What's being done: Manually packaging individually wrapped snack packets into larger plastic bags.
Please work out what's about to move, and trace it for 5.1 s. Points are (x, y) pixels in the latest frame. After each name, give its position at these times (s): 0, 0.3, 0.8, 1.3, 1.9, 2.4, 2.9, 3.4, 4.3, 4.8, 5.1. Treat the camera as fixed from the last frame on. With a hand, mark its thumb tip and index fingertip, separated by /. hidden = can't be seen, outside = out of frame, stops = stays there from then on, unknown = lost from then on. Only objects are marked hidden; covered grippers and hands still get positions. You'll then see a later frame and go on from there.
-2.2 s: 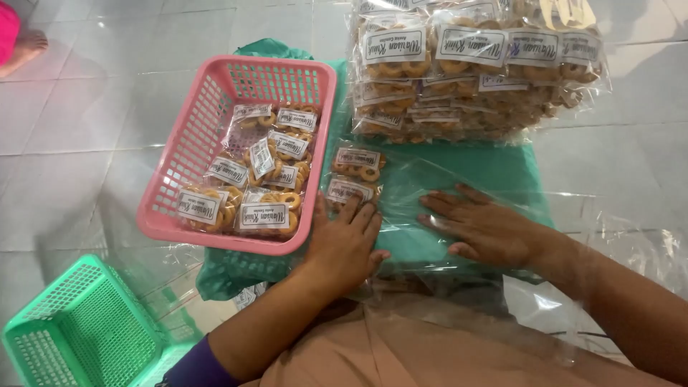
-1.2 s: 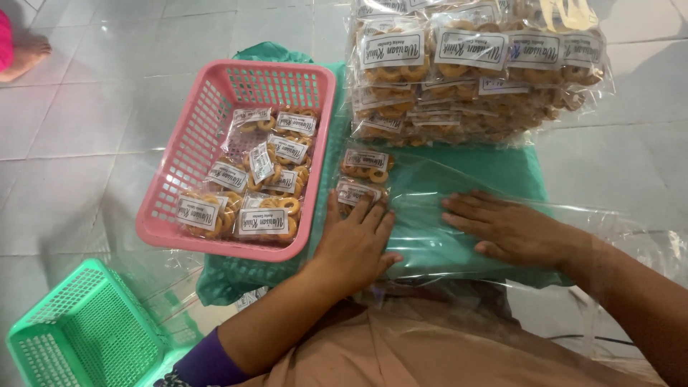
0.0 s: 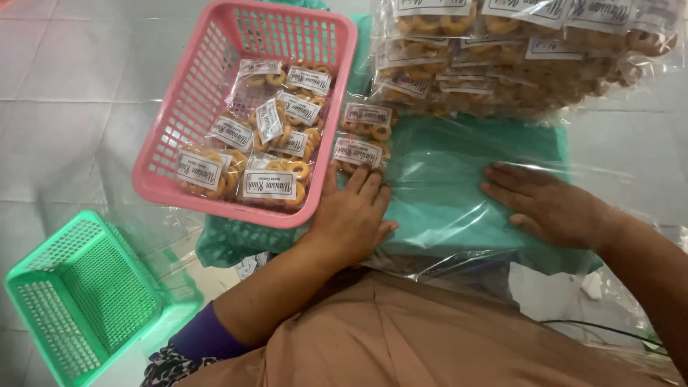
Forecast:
labeled ring snack packet: (271, 123) (271, 123) (271, 123) (271, 123) (271, 123) (259, 124) (323, 150) (475, 213) (483, 288) (477, 299) (489, 285)
left hand: (395, 223)/(382, 186) (394, 217)/(384, 176) (398, 225)/(386, 185) (302, 133)/(281, 113) (264, 71)/(270, 63) (262, 100)/(270, 95) (259, 110)/(259, 108) (450, 240)/(485, 205) (463, 254)/(483, 250) (451, 257)/(475, 256) (449, 238)/(468, 228)
right hand: (511, 219)/(489, 182) (507, 220)/(489, 179) (564, 223)/(552, 192) (612, 208)/(602, 192) (612, 206)/(596, 192) (596, 207)/(581, 198) (615, 204)/(606, 190) (567, 269)/(536, 210) (500, 278)/(503, 256) (520, 285)/(497, 276) (485, 282)/(488, 261)

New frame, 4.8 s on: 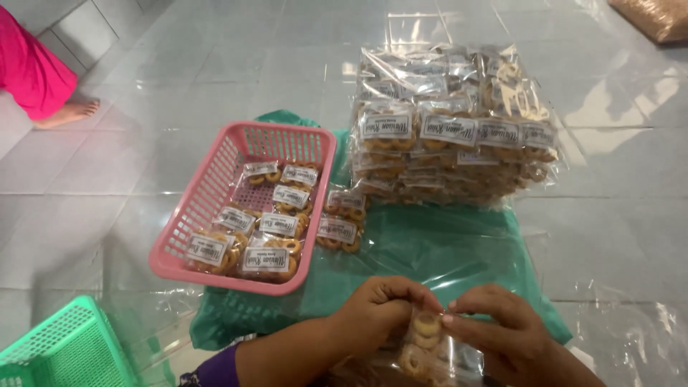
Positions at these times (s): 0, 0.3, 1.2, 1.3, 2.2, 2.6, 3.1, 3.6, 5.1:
labeled ring snack packet: (426, 344) (433, 331) (433, 291) (435, 290) (444, 288) (444, 288) (440, 278) (444, 271) (435, 291)
left hand: (411, 312)/(431, 310) (409, 295)/(423, 285) (420, 301)/(427, 280) (419, 301)/(428, 279) (422, 304)/(427, 280) (423, 309)/(426, 270) (427, 301)/(428, 276) (428, 302)/(428, 272) (423, 292)/(428, 273)
right hand: (470, 336)/(445, 325) (441, 334)/(437, 312) (449, 319)/(449, 280) (459, 305)/(459, 275) (462, 308)/(466, 258) (458, 314)/(477, 242) (445, 315)/(463, 244) (448, 306)/(468, 241) (457, 305)/(461, 252)

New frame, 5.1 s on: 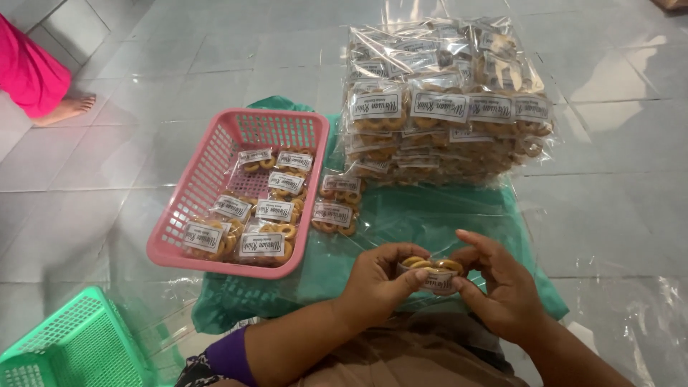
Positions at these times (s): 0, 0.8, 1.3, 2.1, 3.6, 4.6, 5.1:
left hand: (420, 277)/(426, 258) (416, 271)/(426, 267) (403, 258)/(427, 259) (426, 285)/(432, 259) stops
right hand: (457, 289)/(460, 236) (453, 283)/(445, 257) (456, 281)/(451, 263) (455, 285)/(450, 253) (447, 290)/(440, 266) (464, 278)/(464, 260) (455, 285)/(451, 259)

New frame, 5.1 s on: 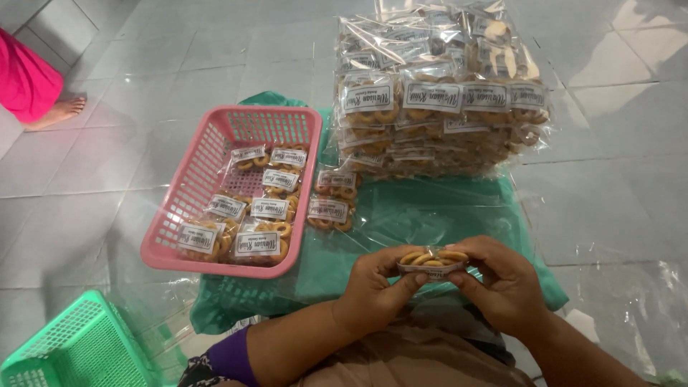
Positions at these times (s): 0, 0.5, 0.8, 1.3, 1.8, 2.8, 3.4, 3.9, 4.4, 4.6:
left hand: (423, 281)/(429, 254) (415, 275)/(417, 251) (415, 274)/(415, 248) (417, 251)/(415, 236) (420, 255)/(414, 231) (419, 274)/(424, 251) (419, 276)/(422, 258) (418, 274)/(418, 258) (421, 276)/(424, 254) (421, 277)/(426, 258)
right hand: (454, 279)/(449, 253) (451, 280)/(444, 245) (454, 278)/(449, 247) (441, 271)/(447, 223) (442, 266)/(446, 228) (452, 271)/(452, 228) (443, 281)/(436, 241) (441, 286)/(431, 248) (447, 275)/(444, 248) (444, 276)/(441, 249)

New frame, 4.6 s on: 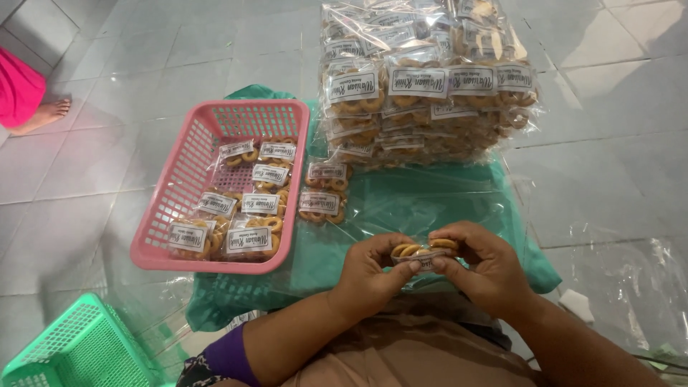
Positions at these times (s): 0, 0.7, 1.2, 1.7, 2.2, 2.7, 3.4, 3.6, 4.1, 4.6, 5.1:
labeled ring snack packet: (425, 255) (423, 253) (420, 249) (439, 232) (530, 220) (487, 218) (450, 219) (453, 219) (448, 220) (447, 222) (443, 214)
large clear plastic bag: (412, 217) (412, 217) (412, 217) (412, 217) (412, 217) (412, 217) (409, 231) (414, 232) (415, 234) (414, 234) (404, 227)
left hand: (414, 269)/(417, 250) (414, 253)/(414, 237) (400, 244)/(404, 226) (400, 259)/(406, 229) (415, 269)/(423, 252) (418, 267)/(425, 251) (340, 264)/(337, 240) (343, 271)/(341, 239) (353, 271)/(347, 238) (353, 272)/(348, 237) (351, 267)/(344, 230)
right hand: (437, 267)/(432, 240) (435, 260)/(432, 227) (440, 250)/(440, 221) (468, 245)/(466, 203) (548, 217)/(552, 192) (509, 214)/(505, 194) (469, 215)/(472, 208) (470, 213)/(475, 209) (466, 219)/(472, 213) (469, 219)/(471, 214) (472, 213)/(473, 205)

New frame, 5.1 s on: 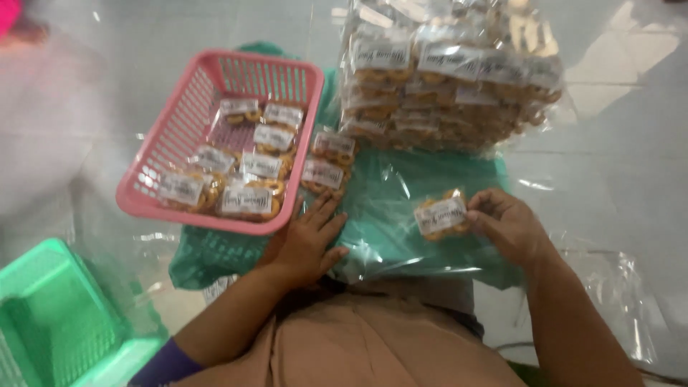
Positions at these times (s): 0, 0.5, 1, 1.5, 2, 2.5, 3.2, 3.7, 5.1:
labeled ring snack packet: (442, 215) (426, 219) (395, 236) (384, 231) (367, 233) (369, 234) (361, 232) (361, 232) (380, 236)
large clear plastic bag: (419, 217) (407, 209) (404, 215) (398, 209) (396, 212) (396, 212) (393, 211) (427, 207) (434, 226)
labeled ring snack packet: (324, 177) (324, 177) (324, 177) (324, 177) (324, 177) (324, 177) (324, 177) (344, 188) (349, 196)
labeled ring snack packet: (334, 147) (334, 147) (334, 147) (334, 147) (334, 147) (334, 147) (334, 147) (349, 158) (357, 166)
left hand: (350, 252)/(346, 216) (338, 253)/(338, 218) (337, 261)/(340, 228) (340, 262)/(341, 230) (335, 259)/(339, 226) (336, 261)/(339, 230) (335, 263)/(335, 232) (345, 266)/(348, 234) (351, 272)/(357, 224)
right hand: (471, 217)/(471, 210) (465, 228)/(449, 214) (441, 248)/(411, 231) (450, 261)/(405, 232) (414, 257)/(384, 234) (414, 255)/(390, 244) (425, 256)/(402, 233) (475, 242)/(456, 232) (428, 257)/(398, 243)

